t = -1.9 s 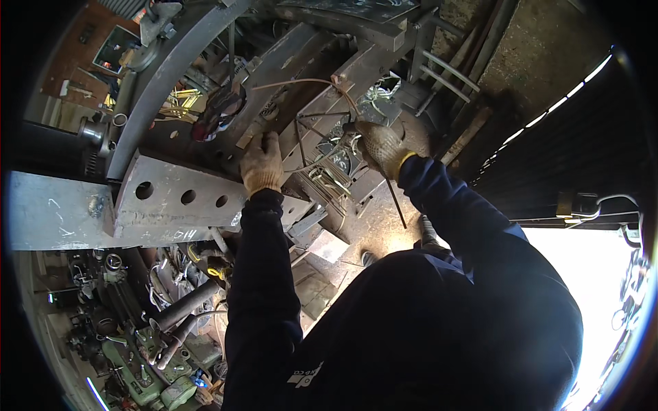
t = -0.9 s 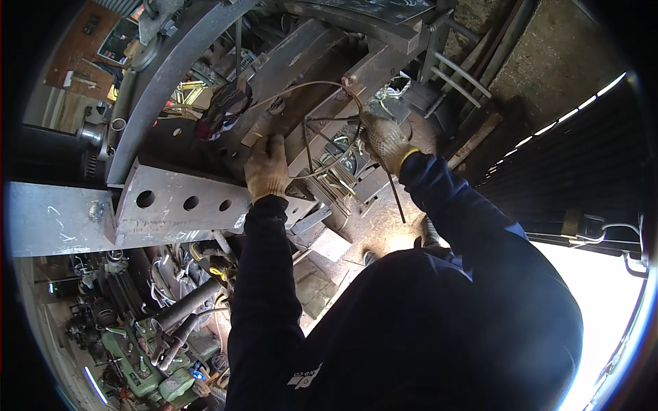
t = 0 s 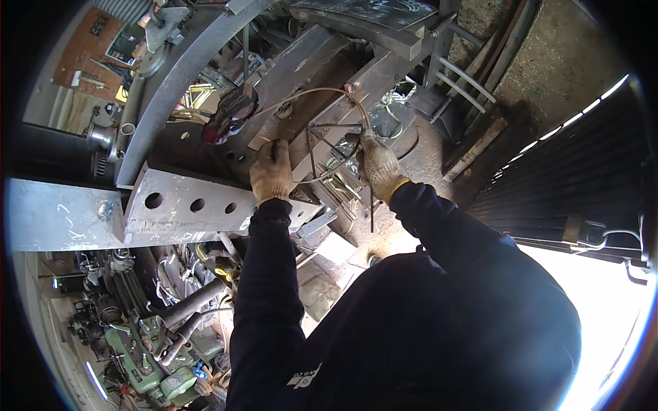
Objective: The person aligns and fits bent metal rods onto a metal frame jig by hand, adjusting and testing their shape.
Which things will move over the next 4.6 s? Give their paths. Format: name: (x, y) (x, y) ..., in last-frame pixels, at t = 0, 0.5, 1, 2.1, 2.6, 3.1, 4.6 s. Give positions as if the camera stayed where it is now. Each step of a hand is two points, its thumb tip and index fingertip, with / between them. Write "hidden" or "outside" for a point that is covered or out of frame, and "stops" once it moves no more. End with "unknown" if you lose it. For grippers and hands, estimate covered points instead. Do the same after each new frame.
curved rusty metal rod: (363, 109) (363, 109) (362, 108) (417, 143) (419, 143) (391, 158) (367, 129)
right hand: (368, 129)/(348, 137) (368, 123)/(349, 136) (365, 126)/(355, 134) (419, 161)/(411, 163) (416, 147)/(404, 151) (389, 140)/(380, 147) (379, 107)/(354, 120)

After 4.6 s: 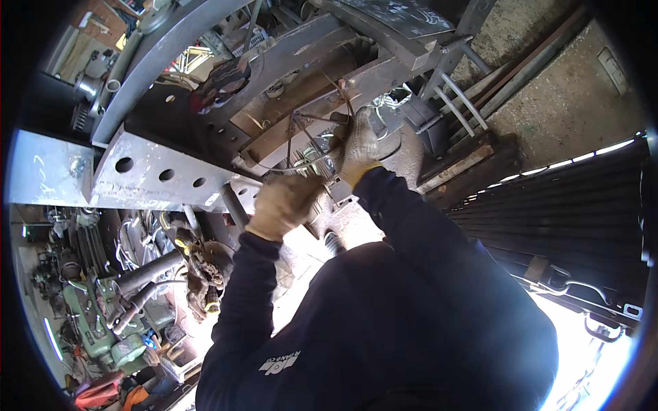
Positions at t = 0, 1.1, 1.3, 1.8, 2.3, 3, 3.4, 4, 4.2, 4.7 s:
curved rusty metal rod: (351, 128) (351, 126) (350, 125) (348, 127) (347, 128) (343, 131) (348, 130) (346, 128) (343, 126) (346, 141)
left hand: (323, 188)/(322, 181) (348, 166)/(340, 155) (343, 167)/(339, 151) (334, 172)/(335, 151) (334, 165)/(334, 149) (325, 157)/(314, 158) (343, 152)/(329, 154) (340, 151)/(330, 148) (336, 149)/(322, 149) (339, 165)/(327, 161)
right hand: (368, 109)/(340, 116) (362, 95)/(337, 96) (361, 100)/(332, 112) (364, 102)/(331, 117) (360, 111)/(339, 118) (353, 115)/(336, 118) (357, 110)/(335, 120) (351, 115)/(336, 123) (349, 112)/(337, 119) (344, 121)/(342, 136)

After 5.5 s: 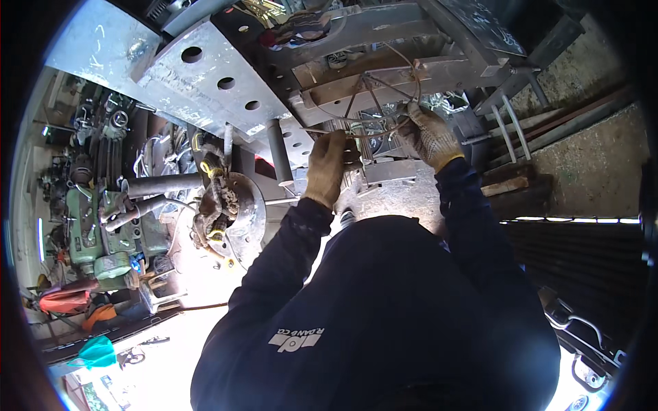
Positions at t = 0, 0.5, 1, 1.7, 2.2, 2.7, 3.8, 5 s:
curved rusty metal rod: (396, 128) (399, 131) (399, 149) (425, 147) (421, 151) (398, 149) (392, 128) (385, 119)
left hand: (338, 131)/(345, 137) (341, 129)/(348, 132) (334, 135)/(340, 137) (341, 113)/(350, 114) (333, 111)/(343, 111) (333, 139)/(341, 142) (333, 119)/(344, 121) (310, 84)/(328, 87)
right hand: (415, 103)/(403, 109) (415, 110)/(403, 120) (423, 126)/(402, 137) (483, 119)/(439, 118) (452, 138)/(437, 125) (424, 119)/(416, 116) (424, 93)/(417, 92) (416, 94)/(405, 96)

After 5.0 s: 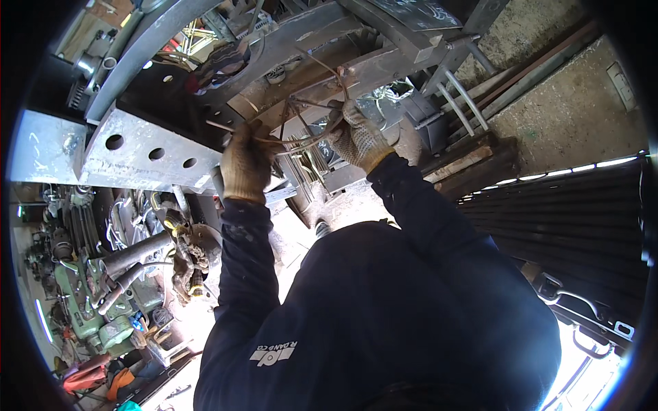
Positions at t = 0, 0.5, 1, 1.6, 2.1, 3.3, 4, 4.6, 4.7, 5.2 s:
left hand: (240, 123)/(260, 120) (248, 143)/(264, 137) (237, 141)/(256, 137) (240, 135)/(258, 132) (234, 113)/(252, 112) (234, 123)/(250, 124) (233, 131)/(248, 130) (233, 130)/(249, 129) (234, 128)/(249, 128) (228, 109)/(246, 112)
right hand: (350, 101)/(339, 106) (349, 101)/(340, 117) (345, 116)/(340, 129) (346, 108)/(342, 121) (346, 108)/(331, 114) (338, 112)/(334, 129) (342, 112)/(337, 129) (343, 114)/(337, 127) (345, 111)/(338, 123) (349, 106)/(338, 108)

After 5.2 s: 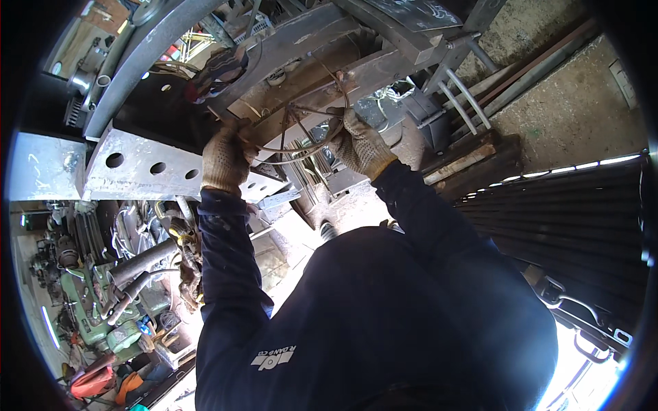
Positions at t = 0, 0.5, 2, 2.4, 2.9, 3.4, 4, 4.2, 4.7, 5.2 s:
curved rusty metal rod: (319, 145) (319, 151) (371, 167) (371, 174) (342, 118) (326, 71) (338, 172) (356, 192) (346, 172) (349, 175)
left hand: (227, 119)/(245, 121) (232, 136)/(246, 143) (260, 146)/(274, 142) (255, 157)/(243, 130) (258, 163)/(258, 155) (242, 163)/(261, 163) (247, 192)/(252, 183) (251, 192)/(261, 185) (261, 180)/(268, 169) (266, 184)/(273, 172)
right hand: (349, 112)/(338, 114) (346, 110)/(338, 120) (432, 122)/(403, 116) (410, 140)/(398, 125) (442, 116)/(431, 119) (438, 121)/(401, 129) (393, 119)/(382, 96) (397, 111)/(382, 91) (354, 102)/(350, 88) (355, 100)/(355, 94)

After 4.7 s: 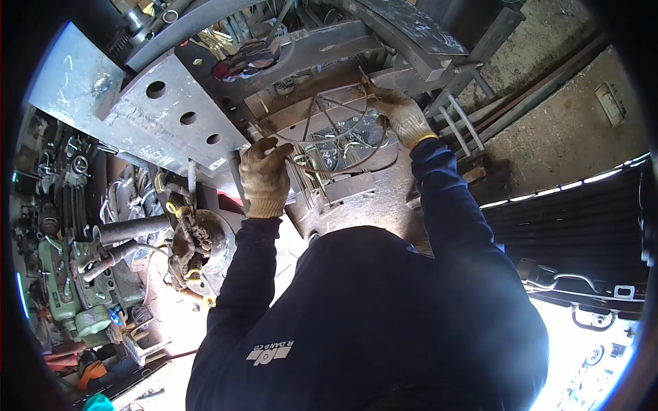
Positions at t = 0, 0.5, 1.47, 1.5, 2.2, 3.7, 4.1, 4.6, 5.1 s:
curved rusty metal rod: (360, 163) (361, 167) (355, 163) (356, 163) (345, 164) (335, 144) (334, 144) (341, 148) (342, 149)
left hand: (280, 158)/(290, 148) (283, 163)/(294, 151) (285, 146)/(285, 140) (286, 148)/(285, 141) (284, 144)/(281, 136) (278, 135)/(272, 131) (286, 141)/(274, 144) (303, 144)/(304, 144) (306, 143)/(302, 143)
right hand: (373, 103)/(370, 93) (374, 103)/(373, 100) (370, 100)/(369, 99) (369, 100)/(368, 99) (368, 94)/(371, 99) (378, 82)/(362, 89) (367, 80)/(364, 97) (368, 100)/(364, 111) (370, 105)/(369, 114)

